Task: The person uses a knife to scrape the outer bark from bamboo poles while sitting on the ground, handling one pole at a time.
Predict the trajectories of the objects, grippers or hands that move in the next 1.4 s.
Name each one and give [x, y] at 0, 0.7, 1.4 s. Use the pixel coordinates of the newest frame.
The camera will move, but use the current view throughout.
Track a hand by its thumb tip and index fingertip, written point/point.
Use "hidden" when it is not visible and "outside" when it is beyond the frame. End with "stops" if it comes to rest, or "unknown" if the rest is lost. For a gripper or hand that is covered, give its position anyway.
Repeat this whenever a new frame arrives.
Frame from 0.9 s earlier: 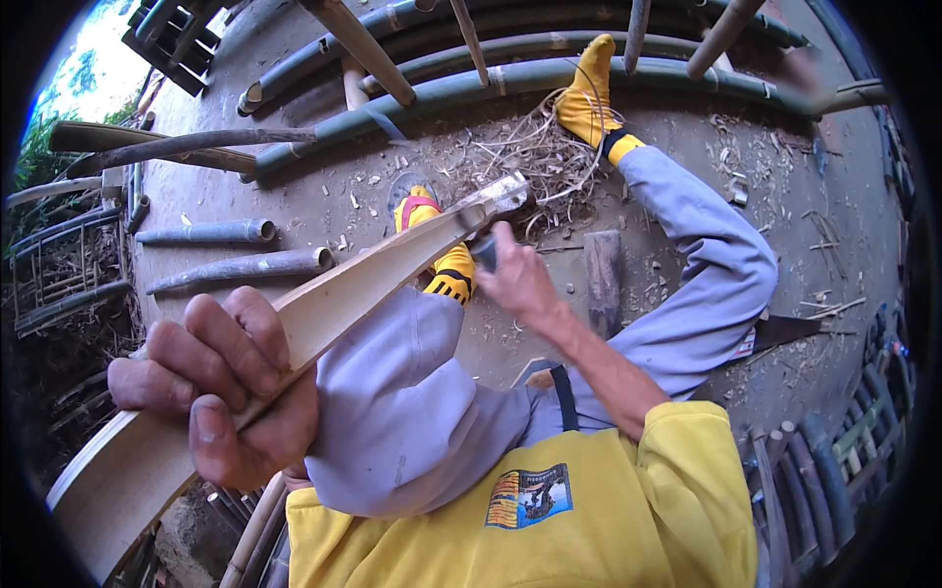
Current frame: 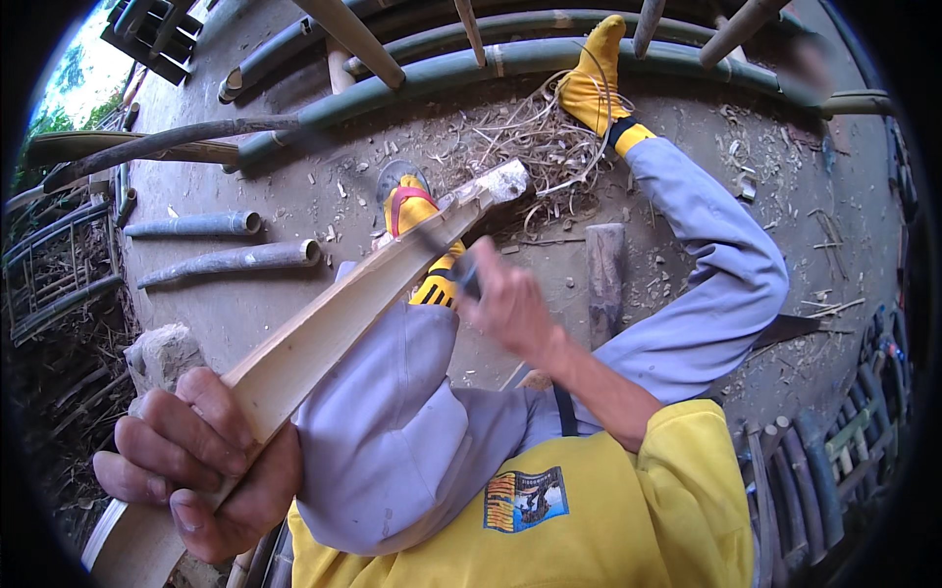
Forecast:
split bamboo pole: [327, 331] [340, 308] [367, 287]
knife with dark handle: [447, 259] [442, 196] [458, 192]
right hand: [460, 290]/[480, 261] [475, 267]/[492, 243] [486, 262]/[499, 237]

